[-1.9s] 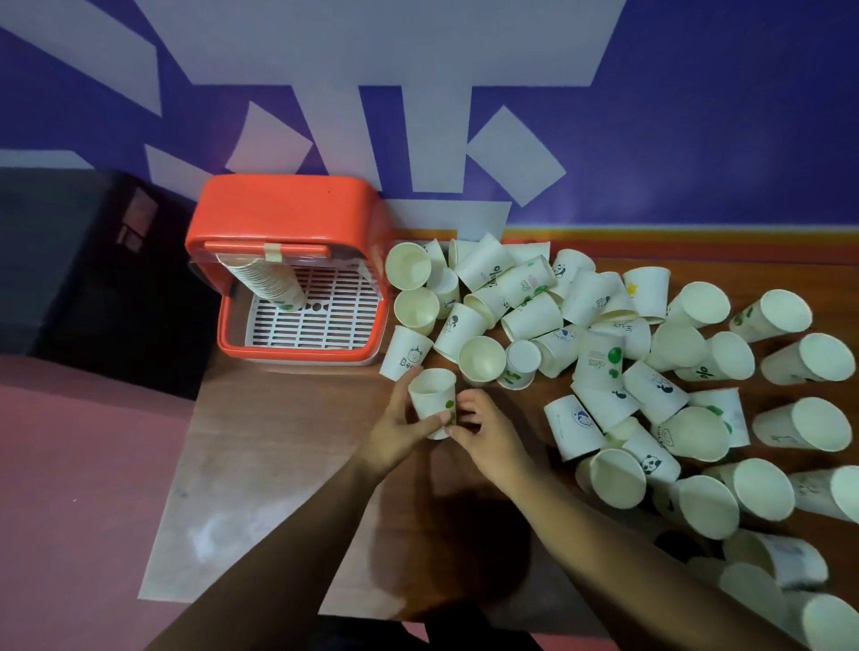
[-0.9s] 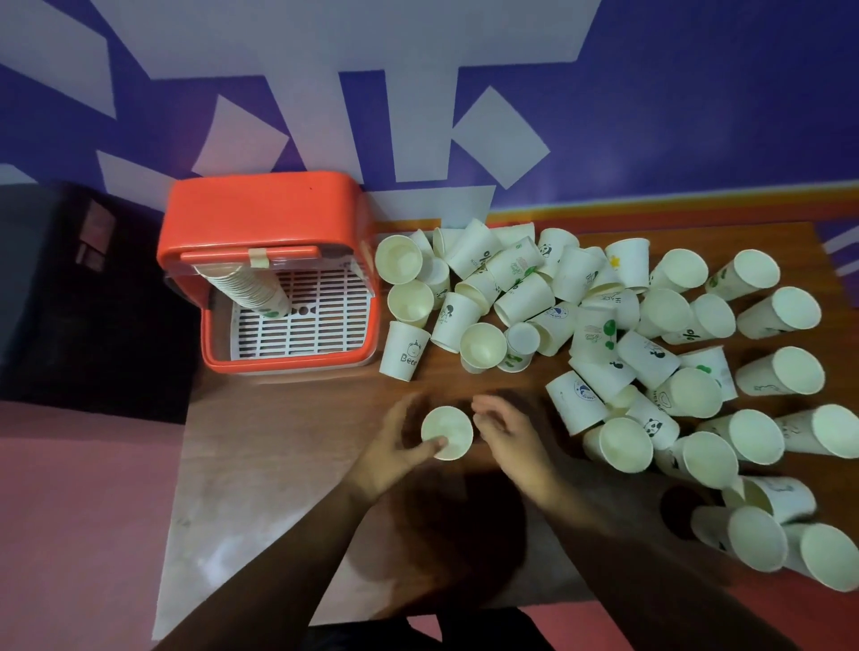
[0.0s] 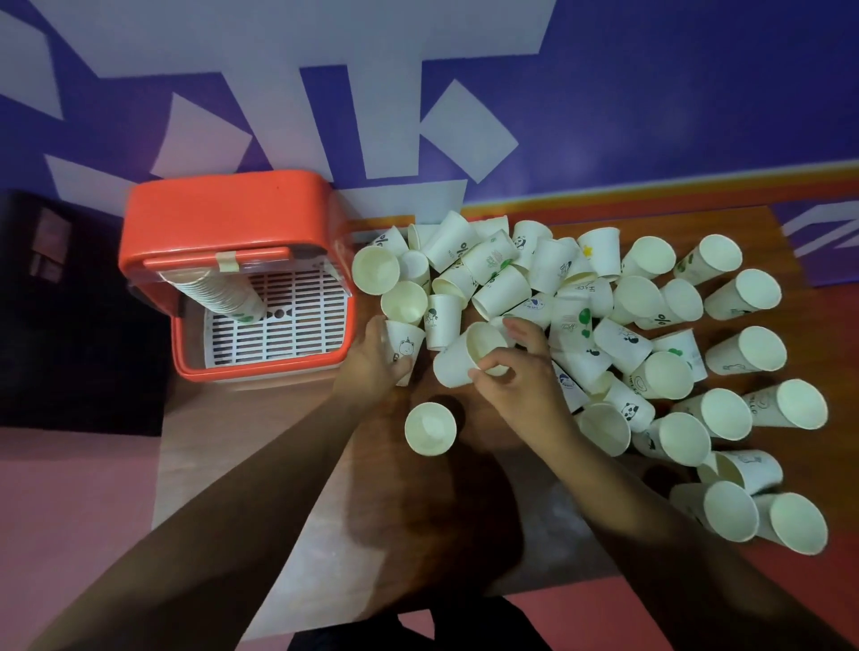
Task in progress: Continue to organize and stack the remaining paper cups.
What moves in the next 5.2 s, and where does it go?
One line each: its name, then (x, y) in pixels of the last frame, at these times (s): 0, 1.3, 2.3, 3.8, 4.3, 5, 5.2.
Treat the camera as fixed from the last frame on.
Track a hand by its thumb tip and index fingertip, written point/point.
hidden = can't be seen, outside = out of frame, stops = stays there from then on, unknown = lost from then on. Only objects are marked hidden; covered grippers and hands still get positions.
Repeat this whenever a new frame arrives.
white paper cup with Deer print: (403, 350) (438, 426) hidden hidden hidden hidden hidden
white paper cup: (471, 354) (439, 432) hidden hidden hidden hidden hidden
white paper cup: (404, 303) (404, 303) (410, 299) (393, 393) (425, 442) hidden hidden
white paper cup with green circles: (498, 340) (498, 340) (490, 354) (447, 414) (429, 440) hidden hidden
white paper cup with black cartoon: (376, 270) (376, 270) (376, 270) (376, 270) (376, 270) (376, 270) (391, 310)
left hand: (409, 358)/(386, 320) (445, 457)/(427, 390) (440, 318)/(376, 317) (390, 393)/(391, 368) (433, 458)/(423, 394) (398, 349)/(379, 323) (401, 318)/(385, 289)
right hand: (471, 376)/(478, 375) (449, 432)/(452, 399) (494, 367)/(506, 352) (469, 436)/(465, 401) (436, 452)/(443, 402) (476, 368)/(484, 344) (455, 332)/(470, 307)

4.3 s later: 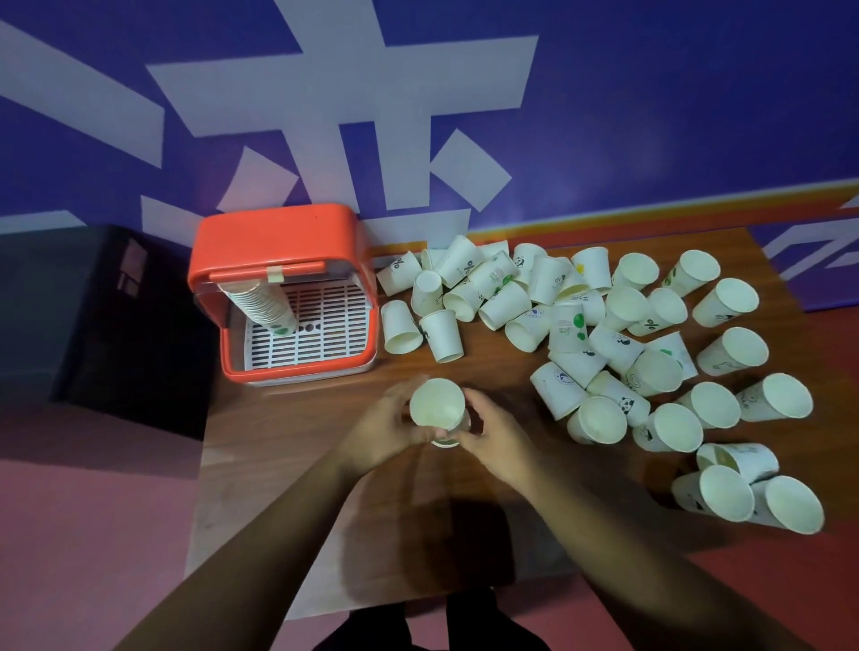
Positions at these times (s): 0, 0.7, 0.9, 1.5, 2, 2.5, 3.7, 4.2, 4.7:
white paper cup with black cartoon: (400, 326) (400, 326) (406, 318) (431, 375) (393, 358) (389, 377) hidden hidden hidden
white paper cup with black logo: (442, 336) (442, 336) (442, 336) (442, 336) (425, 330) (434, 340) (465, 438) hidden hidden
left hand: (445, 433)/(436, 382) (414, 347)/(396, 327) (415, 323)/(401, 300) (412, 373)/(425, 346) (397, 383)/(382, 346) (394, 392)/(371, 354) (447, 413)/(456, 422) (515, 402)/(512, 390) (560, 400)/(575, 376)
right hand: (448, 431)/(453, 390) (482, 363)/(488, 344) (462, 334)/(475, 314) (456, 355)/(449, 318) (425, 321)/(440, 302) (435, 327)/(449, 334) (453, 471)/(470, 411) (599, 452)/(613, 438) (617, 449)/(622, 453)

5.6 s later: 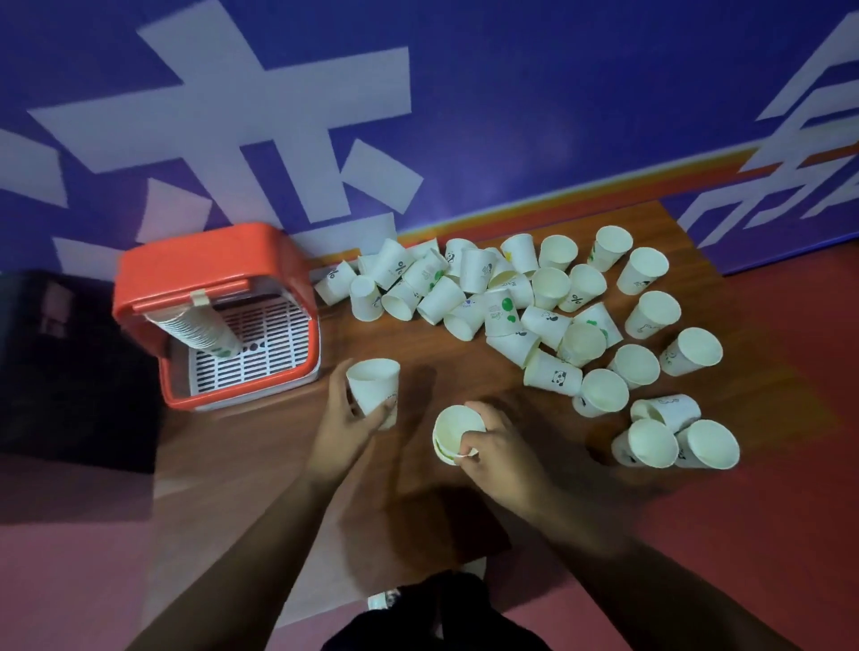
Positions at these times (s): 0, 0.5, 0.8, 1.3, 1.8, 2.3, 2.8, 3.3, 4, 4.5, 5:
white paper cup with green print (base of a stack): (452, 443) (452, 443) (468, 441) (515, 424) (541, 419) (559, 425) (601, 442) stops
white paper cup with blue print: (374, 391) (469, 419) (470, 435) hidden hidden hidden hidden hidden hidden hidden hidden
white paper cup with dark print: (601, 393) (601, 393) (601, 393) (600, 385) (583, 389) (565, 418) hidden hidden hidden hidden hidden
white paper cup: (647, 444) (647, 444) (647, 444) (647, 444) (647, 444) (647, 444) (640, 439) (645, 418) hidden hidden hidden
white paper cup with panda print: (553, 375) (553, 375) (553, 375) (553, 375) (553, 375) (553, 375) (553, 375) (553, 375) (577, 373) (650, 385) (623, 434)
white paper cup with panda face: (707, 446) (707, 446) (707, 446) (707, 446) (707, 446) (707, 446) (707, 446) (707, 446) (705, 442) (721, 443) (721, 426)
left hand: (393, 403)/(358, 360) (477, 454)/(464, 388) (478, 472)/(473, 408) (546, 448)/(519, 404) (576, 440)/(545, 382) (570, 434)/(559, 392) (603, 448)/(599, 409) (555, 368)/(534, 347) (567, 372)/(566, 371) (635, 386)/(633, 385) (620, 462)/(620, 454)
right hand: (458, 459)/(463, 457) (539, 463)/(547, 446) (584, 446)/(595, 431) (602, 409)/(600, 400) (603, 408)/(609, 408) (580, 445)/(584, 408) (650, 462)/(644, 464) (649, 434)/(646, 432) (691, 454)/(715, 446) (719, 465)/(718, 458) (725, 448)/(717, 445)

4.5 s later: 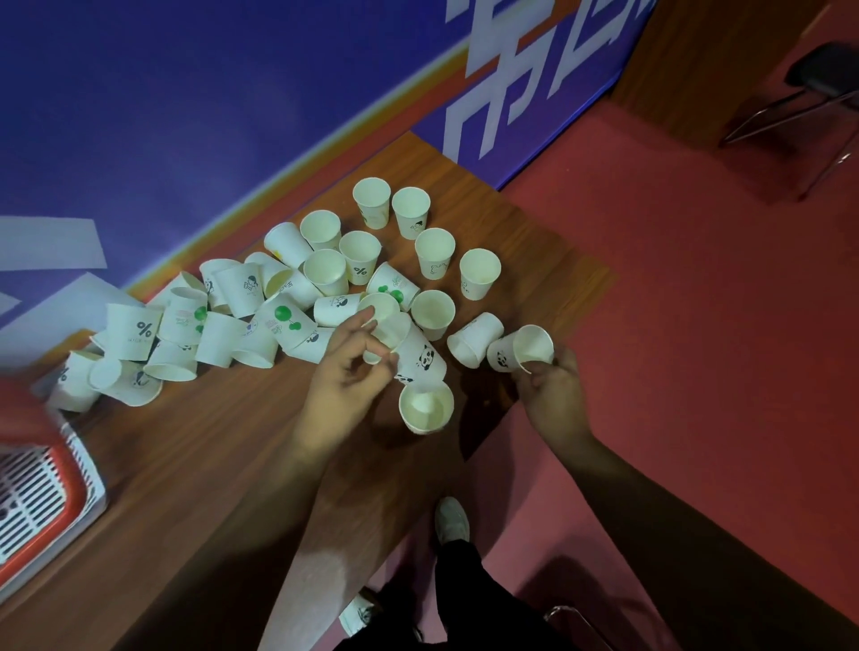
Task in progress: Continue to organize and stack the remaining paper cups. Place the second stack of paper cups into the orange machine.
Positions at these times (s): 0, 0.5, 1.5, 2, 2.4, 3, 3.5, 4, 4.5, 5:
white paper cup with green print (base of a stack): (425, 407) (425, 407) (433, 395) (432, 386) (432, 386) (432, 386) (433, 386) (420, 393) (221, 487) outside
white paper cup with panda print: (409, 352) (422, 402) hidden hidden hidden hidden hidden hidden hidden hidden
white paper cup with panda face: (521, 350) (492, 352) (433, 390) hidden hidden hidden hidden hidden hidden hidden
white paper cup with small print: (475, 338) (475, 338) (475, 338) (471, 337) (470, 358) (445, 338) (432, 381) hidden hidden hidden
white paper cup: (432, 314) (432, 314) (432, 314) (432, 314) (439, 311) (382, 264) (400, 324) (419, 388) hidden hidden
left hand: (397, 359)/(392, 361) (429, 430)/(426, 422) (421, 400)/(424, 375) (401, 331)/(400, 319) (446, 336)/(446, 289) (386, 266)/(357, 229) (407, 329)/(381, 286) (433, 401)/(419, 350) (151, 490)/(171, 460) outside
right hand: (521, 375)/(520, 367) (493, 377)/(490, 375) (432, 426)/(444, 369) (499, 362)/(484, 329) (488, 369)/(478, 342) (447, 370)/(451, 317) (433, 416)/(439, 360) (424, 425)/(420, 376) (224, 495)/(216, 458) outside

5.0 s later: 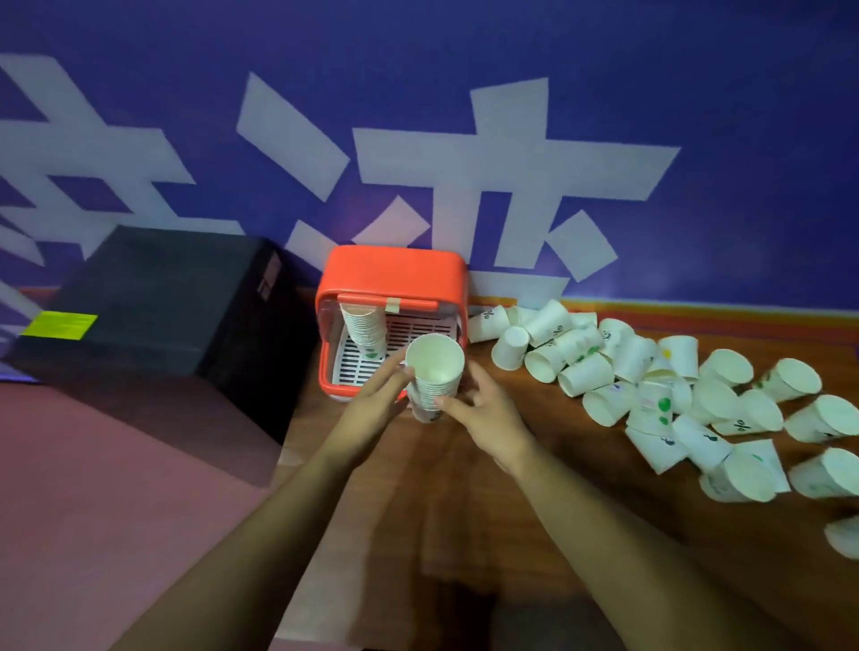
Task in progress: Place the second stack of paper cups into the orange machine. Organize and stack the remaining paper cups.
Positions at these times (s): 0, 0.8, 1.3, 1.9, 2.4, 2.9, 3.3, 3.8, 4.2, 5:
white paper cup with green print (base of a stack): (432, 378) (423, 342) (417, 334) stops
white paper cup with blue logo: (510, 348) (510, 348) (510, 348) (510, 348) (514, 349) (508, 376) (486, 413) (485, 460) (494, 469) (538, 458)
white paper cup with green leaves: (578, 342) (578, 342) (578, 342) (578, 342) (578, 342) (582, 343) (574, 343) (579, 435) (569, 453) (590, 466)
left hand: (412, 367)/(424, 346) (405, 335)/(411, 324) (405, 333)/(413, 327) (407, 360)/(409, 356) (526, 362)/(521, 338) (529, 364)/(517, 341) (510, 416)/(483, 401) (502, 470)/(479, 429) (518, 472)/(504, 437) (561, 470)/(553, 428)
right hand: (432, 402)/(446, 358) (419, 361)/(432, 335) (419, 343)/(429, 325) (450, 370)/(452, 359) (577, 371)/(591, 347) (587, 343)/(598, 330) (582, 345)/(584, 347) (580, 459)/(588, 424) (552, 479)/(564, 433) (566, 501)/(589, 460)

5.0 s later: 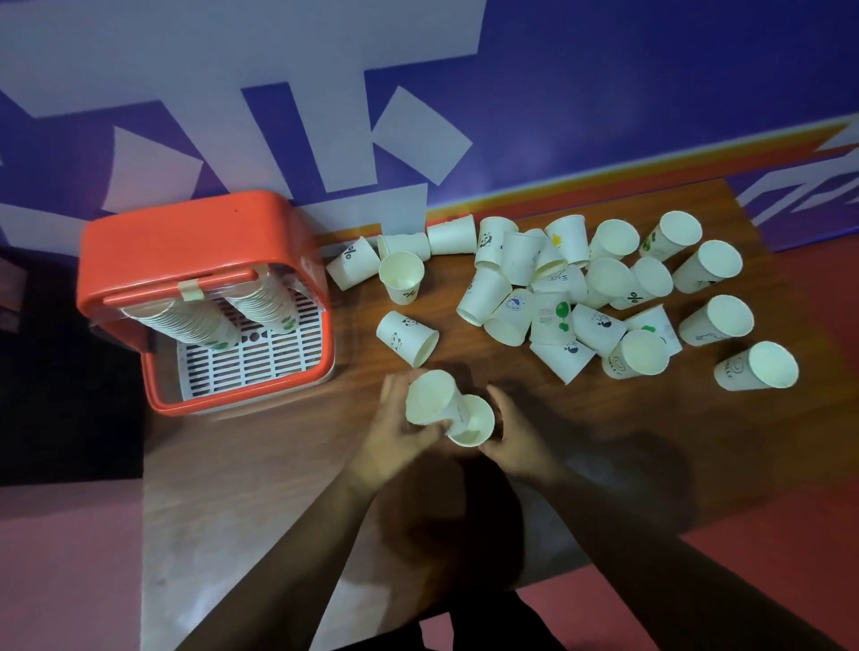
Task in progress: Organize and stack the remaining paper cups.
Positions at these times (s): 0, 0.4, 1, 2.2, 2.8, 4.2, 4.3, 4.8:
white paper cup with blue logo: (436, 401) (473, 400) hidden hidden hidden hidden hidden hidden
white paper cup with green leaves: (470, 420) (493, 421) (483, 435) stops
white paper cup with black markings: (407, 338) (407, 338) (407, 338) (408, 350) (499, 410) hidden hidden hidden
white paper cup: (636, 354) (636, 354) (630, 354) (486, 415) hidden hidden hidden hidden
white paper cup with green circles: (552, 318) (552, 318) (552, 318) (552, 318) (552, 318) (536, 319) (515, 309) (408, 398)
white paper cup with black cartoon: (562, 356) (562, 356) (562, 356) (562, 356) (562, 356) (594, 335) (598, 331) (511, 421)
left hand: (448, 424)/(432, 378) (482, 420)/(465, 373) (486, 381)/(456, 337) (419, 375)/(404, 330) (518, 443)/(499, 382) (540, 343)/(535, 298) (531, 332)/(509, 291) (425, 401)/(388, 362)
right hand: (469, 442)/(487, 387) (491, 437)/(495, 402) (611, 370)/(637, 348) (491, 435)/(499, 381) (558, 417)/(568, 380) (624, 345)/(622, 348) (627, 341)/(625, 345) (529, 439)/(545, 442)

